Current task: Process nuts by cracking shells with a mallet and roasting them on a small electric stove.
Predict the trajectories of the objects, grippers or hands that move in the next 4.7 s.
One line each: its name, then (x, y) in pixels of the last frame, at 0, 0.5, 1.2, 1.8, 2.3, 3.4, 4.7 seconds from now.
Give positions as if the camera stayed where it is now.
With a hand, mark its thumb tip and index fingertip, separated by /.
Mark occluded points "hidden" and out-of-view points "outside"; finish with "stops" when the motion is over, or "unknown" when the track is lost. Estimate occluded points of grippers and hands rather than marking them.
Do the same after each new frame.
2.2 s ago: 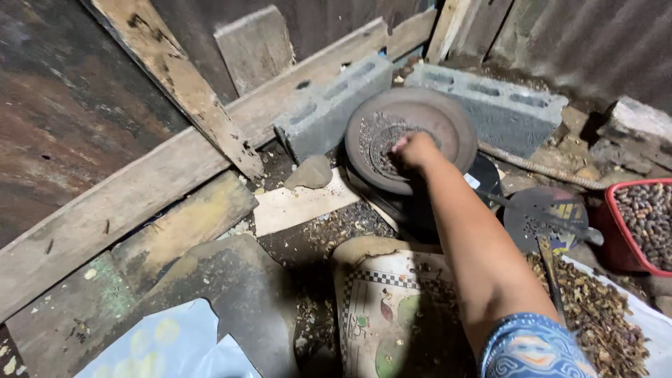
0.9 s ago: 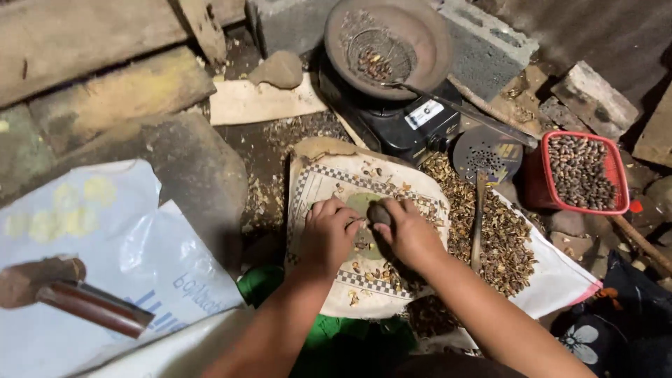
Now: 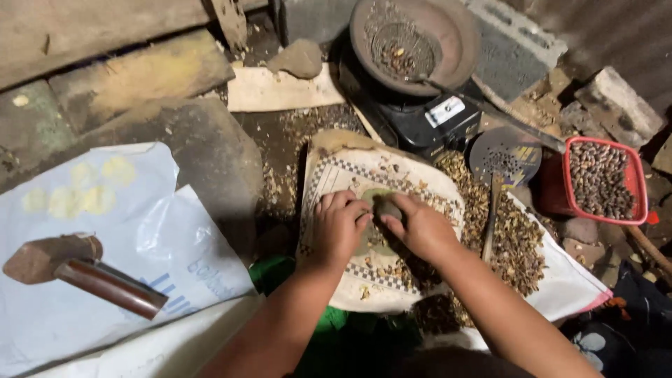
round grey stone: (387, 208) (384, 196) (377, 207) (390, 207) (381, 198) (379, 197) (376, 195)
left hand: (368, 220)/(367, 210) (351, 216)/(354, 201) (350, 220)/(355, 206) (366, 216)/(364, 208) (349, 212)/(353, 201) (348, 219)/(350, 213) (354, 216)/(352, 201)
right hand: (385, 219)/(386, 197) (380, 204)/(379, 186) (378, 219)/(377, 194) (389, 218)/(386, 197) (378, 204)/(379, 185) stops

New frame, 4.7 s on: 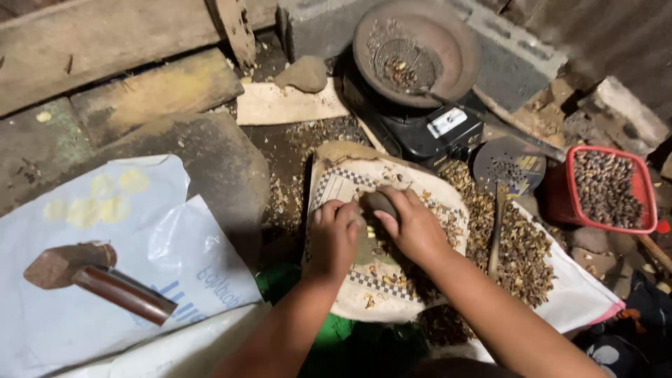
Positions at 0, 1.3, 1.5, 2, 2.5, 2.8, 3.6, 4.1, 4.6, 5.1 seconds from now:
round grey stone: (378, 203) (375, 208) (376, 202) (371, 197) (355, 197) (356, 198) (428, 190) (373, 210) (365, 196) (428, 208)
left hand: (357, 224)/(356, 209) (355, 216)/(355, 210) (361, 222)/(358, 214) (342, 216)/(348, 201) (350, 231)/(328, 201) (351, 232)/(337, 201) (352, 219)/(358, 213) (359, 222)/(349, 198) (358, 227)/(350, 196) (359, 228)/(348, 197)
right hand: (380, 214)/(382, 188) (377, 224)/(378, 204) (377, 213)/(379, 193) (371, 205)/(375, 192) (356, 208)/(360, 181) (358, 210)/(363, 195) (429, 195)/(438, 181) (378, 226)/(375, 204) (370, 206)/(370, 190) (383, 223)/(383, 222)

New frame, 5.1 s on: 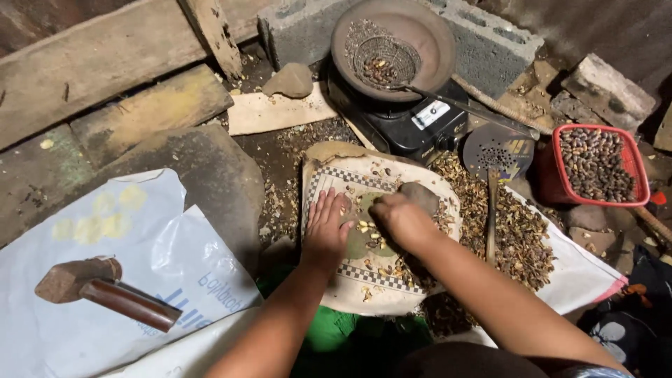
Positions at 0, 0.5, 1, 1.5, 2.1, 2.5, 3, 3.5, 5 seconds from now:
left hand: (353, 224)/(340, 195) (367, 236)/(363, 231) (352, 251)/(357, 249) (357, 243)/(350, 257) (348, 241)/(347, 251) (356, 210)/(353, 211) (361, 203)/(358, 202) (355, 225)/(357, 227) (326, 222)/(325, 203)
right hand: (375, 217)/(375, 216) (380, 236)/(379, 227) (388, 243)/(389, 241) (387, 227)/(385, 227) (375, 236)/(375, 230) (391, 219)/(389, 221) (384, 227)/(386, 223) (378, 227)/(389, 229) (367, 193)/(366, 186)

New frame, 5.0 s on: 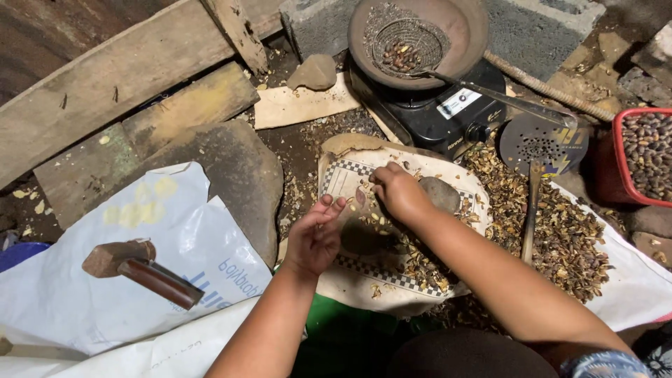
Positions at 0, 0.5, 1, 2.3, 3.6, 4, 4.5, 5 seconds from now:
metal mallet with brown handle: (140, 270) (140, 270) (140, 270) (140, 270) (140, 270) (160, 261) (120, 233) (126, 225)
left hand: (329, 218)/(328, 200) (356, 212)/(361, 205) (345, 209)/(353, 208) (364, 236)/(374, 219) (8, 251)/(40, 244) (108, 256)/(105, 249) (125, 242)/(122, 242) (107, 269)/(95, 259)
right hand: (377, 189)/(377, 181) (383, 225)/(382, 217) (372, 218)/(376, 212) (365, 235)/(362, 229) (160, 271)/(171, 256) (156, 275)/(171, 260) (114, 248)/(141, 232) (118, 238)/(147, 225)

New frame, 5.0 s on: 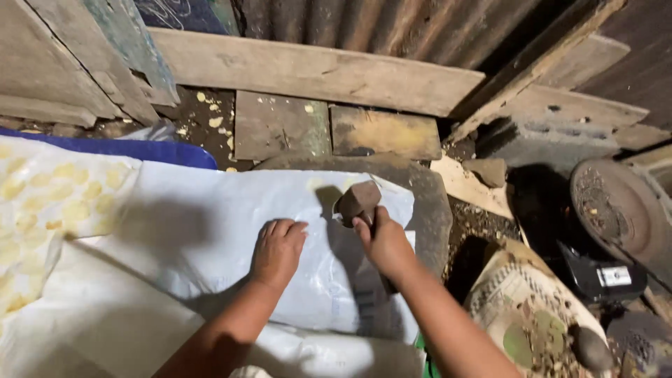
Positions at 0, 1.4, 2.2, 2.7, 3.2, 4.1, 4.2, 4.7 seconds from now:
metal mallet with brown handle: (364, 214) (354, 214) (333, 212) (332, 219) (323, 224) (330, 215) (337, 194) (318, 192)
left hand: (309, 235)/(307, 222) (301, 228)/(303, 226) (283, 222)/(282, 215) (281, 222)/(286, 214) (285, 224)/(287, 217) (283, 212)/(282, 212) (290, 205)/(286, 205) (271, 217)/(273, 212)
right hand: (353, 222)/(370, 222) (343, 220)/(363, 214) (324, 216)/(344, 214) (325, 227)/(341, 228) (321, 234)/(338, 237) (323, 220)/(340, 226) (326, 207)/(341, 217) (312, 205)/(330, 207)

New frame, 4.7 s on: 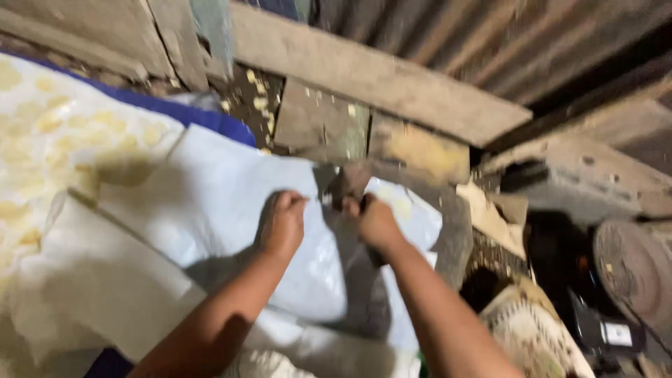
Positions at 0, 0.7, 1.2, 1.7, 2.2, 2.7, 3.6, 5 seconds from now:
metal mallet with brown handle: (356, 196) (396, 183) (341, 207) (363, 182) (346, 204) (365, 216) (385, 216) (324, 221)
left hand: (305, 210)/(307, 205) (322, 207)/(320, 184) (310, 225)/(312, 213) (303, 225)/(305, 214) (303, 225)/(303, 218) (309, 229)/(306, 222) (315, 232)/(310, 228) (284, 226)/(286, 211)
right hand: (348, 207)/(362, 213) (381, 191)/(391, 201) (339, 220)/(353, 221) (352, 190)/(369, 195) (342, 207)/(358, 209) (351, 234)/(355, 222) (362, 240)/(368, 242) (319, 237)/(337, 235)

